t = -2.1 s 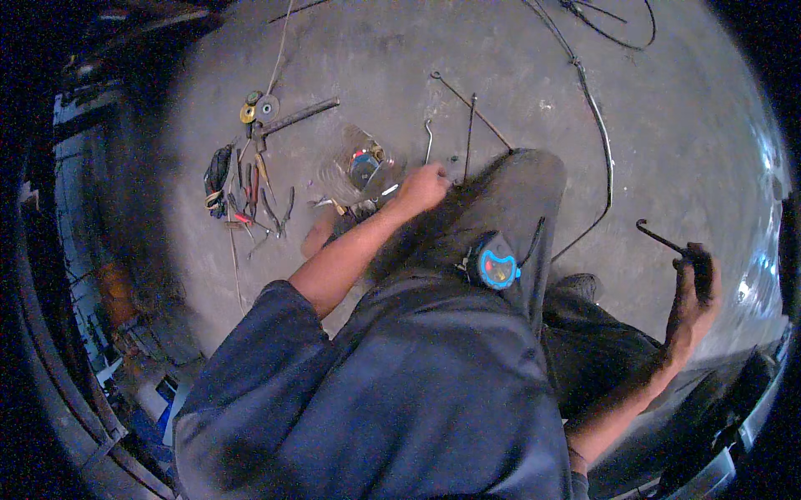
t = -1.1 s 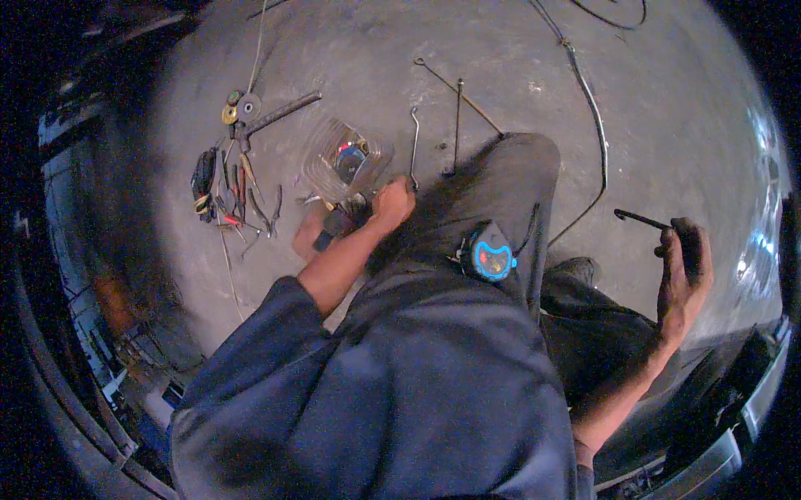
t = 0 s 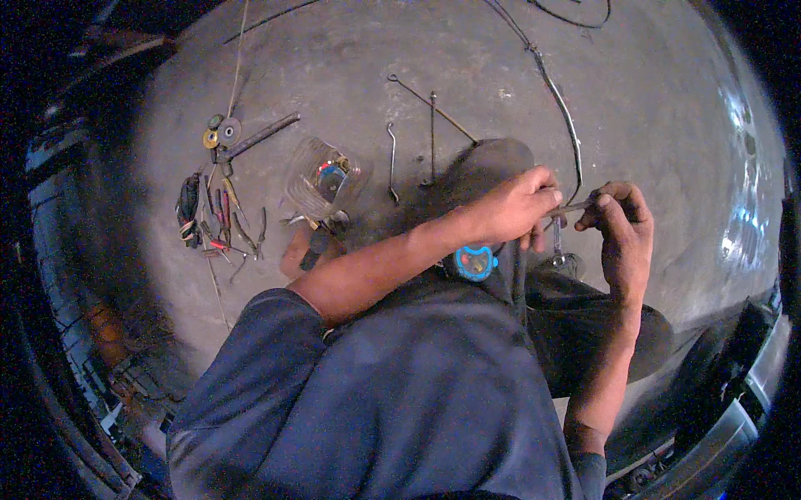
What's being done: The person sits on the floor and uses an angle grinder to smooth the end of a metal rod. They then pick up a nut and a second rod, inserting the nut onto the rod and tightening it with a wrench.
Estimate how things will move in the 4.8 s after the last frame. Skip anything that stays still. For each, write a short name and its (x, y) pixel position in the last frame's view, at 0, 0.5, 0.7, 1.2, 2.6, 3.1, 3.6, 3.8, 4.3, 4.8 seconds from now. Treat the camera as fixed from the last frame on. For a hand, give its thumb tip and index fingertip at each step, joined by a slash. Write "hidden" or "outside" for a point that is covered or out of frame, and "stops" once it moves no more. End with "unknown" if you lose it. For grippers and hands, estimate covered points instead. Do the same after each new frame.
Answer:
hooked metal rod with nut: (569, 207) (559, 168) (535, 136) (560, 186) (631, 208) (629, 194) (638, 178) (633, 176) (623, 181) (617, 173)
short silver ring wrench: (557, 235) (566, 196) (584, 201) (636, 207) (704, 255) (704, 247) (719, 250) (716, 247) (711, 245) (703, 236)
long offset ring wrench: (392, 162) (392, 162) (392, 162) (392, 162) (469, 180) (471, 169) (534, 161) (572, 194) (562, 173) (568, 184)
left hand: (561, 192)/(557, 198) (541, 145)/(540, 153) (530, 121)/(529, 123) (542, 174)/(547, 166) (470, 154)/(459, 146) (461, 174)/(459, 167) (539, 168)/(540, 162) (568, 195)/(568, 185) (569, 168)/(581, 139) (576, 176)/(580, 161)
right hand: (604, 199)/(601, 194) (555, 217)/(555, 176) (571, 209)/(564, 190) (595, 196)/(593, 184) (661, 223)/(660, 215) (661, 219)/(657, 214) (674, 213)/(672, 202) (670, 212)/(669, 203) (661, 211)/(659, 202) (653, 205)/(649, 198)

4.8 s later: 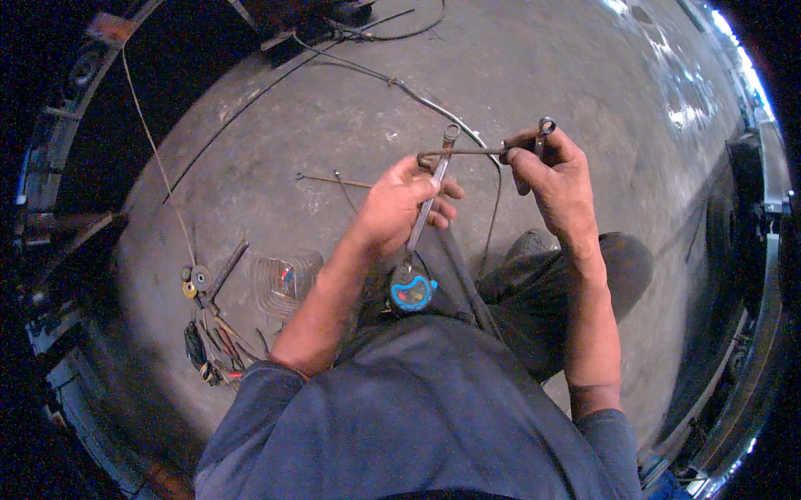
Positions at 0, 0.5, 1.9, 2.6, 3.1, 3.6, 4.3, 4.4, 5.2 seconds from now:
hooked metal rod with nut: (463, 151) (453, 156) (414, 143) (415, 151) (401, 134) (405, 141) (439, 181) (438, 182) (445, 144)
short silver ring wrench: (541, 142) (536, 143) (507, 163) (532, 141) (562, 144) (500, 175) (514, 198) (515, 199) (501, 192)
long offset ring wrench: (432, 190) (428, 210) (367, 207) (365, 214) (353, 194) (352, 203) (372, 221) (372, 222) (388, 168)
left hand: (439, 178)/(443, 161) (442, 185)/(456, 172) (367, 136)/(382, 147) (367, 142)/(387, 152) (349, 125)/(364, 137) (346, 128)/(369, 137) (383, 150)/(399, 169) (385, 152)/(401, 171) (399, 116)/(406, 128)
right hand: (513, 151)/(511, 147) (506, 156)/(504, 150) (503, 151)/(483, 133) (521, 146)/(518, 136) (570, 161)/(548, 124) (513, 193)/(504, 145) (506, 208)/(506, 191) (507, 211)/(507, 192) (520, 155)/(496, 165)

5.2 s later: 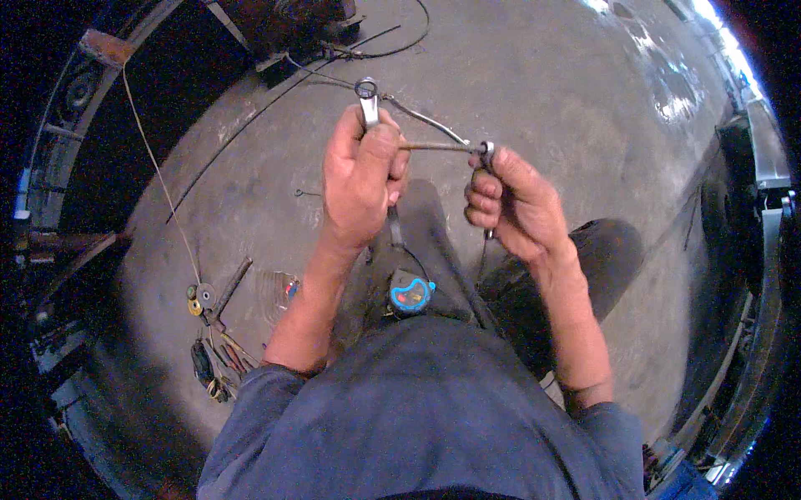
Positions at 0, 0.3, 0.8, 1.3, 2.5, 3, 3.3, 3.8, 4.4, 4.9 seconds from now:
hooked metal rod with nut: (432, 146) (434, 164) (425, 166) (436, 184) (421, 181) (426, 176) (433, 174) (422, 166) (467, 211) (452, 179)
short silver ring wrench: (488, 187) (490, 211) (506, 179) (504, 197) (487, 193) (491, 187) (481, 232) (489, 187) (526, 221) (506, 246)
long offset ring wrench: (383, 172) (377, 185) (372, 210) (369, 223) (368, 217) (369, 217) (378, 175) (371, 206) (404, 249) (401, 190)
left hand: (389, 124)/(396, 134) (377, 132)/(385, 136) (364, 138)/(384, 146) (388, 148)/(396, 163) (368, 152)/(386, 160) (374, 144)/(388, 155) (388, 135)/(396, 133) (367, 146)/(383, 151) (425, 181)/(432, 194) (398, 147)/(410, 140)
right hand: (502, 152)/(481, 163) (506, 171)/(479, 181) (495, 193)/(493, 175) (504, 209)/(506, 188) (488, 204)/(490, 187) (489, 195)/(490, 181) (499, 181)/(476, 194) (481, 195)/(484, 181) (518, 232)/(517, 211) (528, 205)/(499, 210)

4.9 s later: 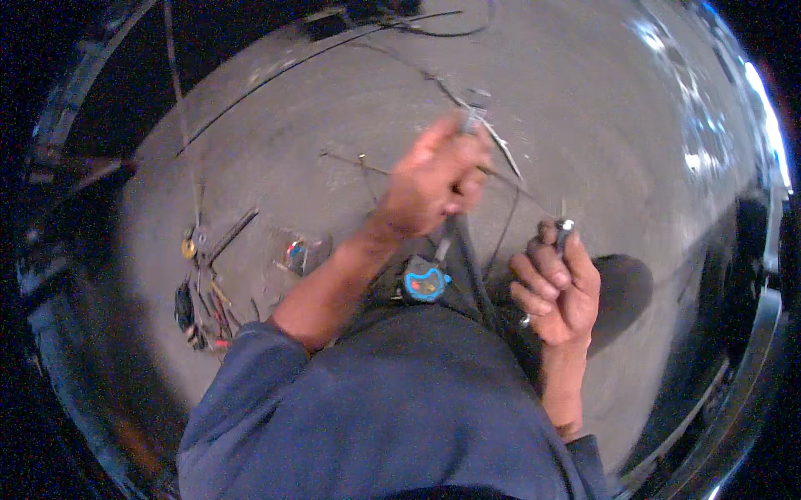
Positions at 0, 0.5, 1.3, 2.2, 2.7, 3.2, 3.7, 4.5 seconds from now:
hooked metal rod with nut: (513, 185) (495, 184) (500, 173) (510, 180) (511, 178) (505, 174) (510, 185) (487, 156)
short silver ring wrench: (551, 265) (554, 223) (529, 247) (571, 215) (542, 245) (572, 236) (572, 220) (551, 260)
long offset ring wrench: (458, 181) (431, 208) (448, 158) (441, 198) (452, 165) (444, 182) (434, 199) (429, 156)
left hand: (468, 137)/(480, 133) (454, 143)/(466, 154) (465, 118)/(477, 118) (469, 134)/(484, 144) (476, 129)/(489, 133) (462, 125)/(477, 137) (479, 138)/(488, 154) (436, 114)/(453, 119)
right hand: (580, 231)/(555, 230) (547, 234)/(554, 216) (555, 205)/(533, 214) (567, 224)/(574, 206) (575, 216)/(547, 224) (562, 238)/(567, 228) (571, 238)/(576, 220) (572, 238)/(551, 241)

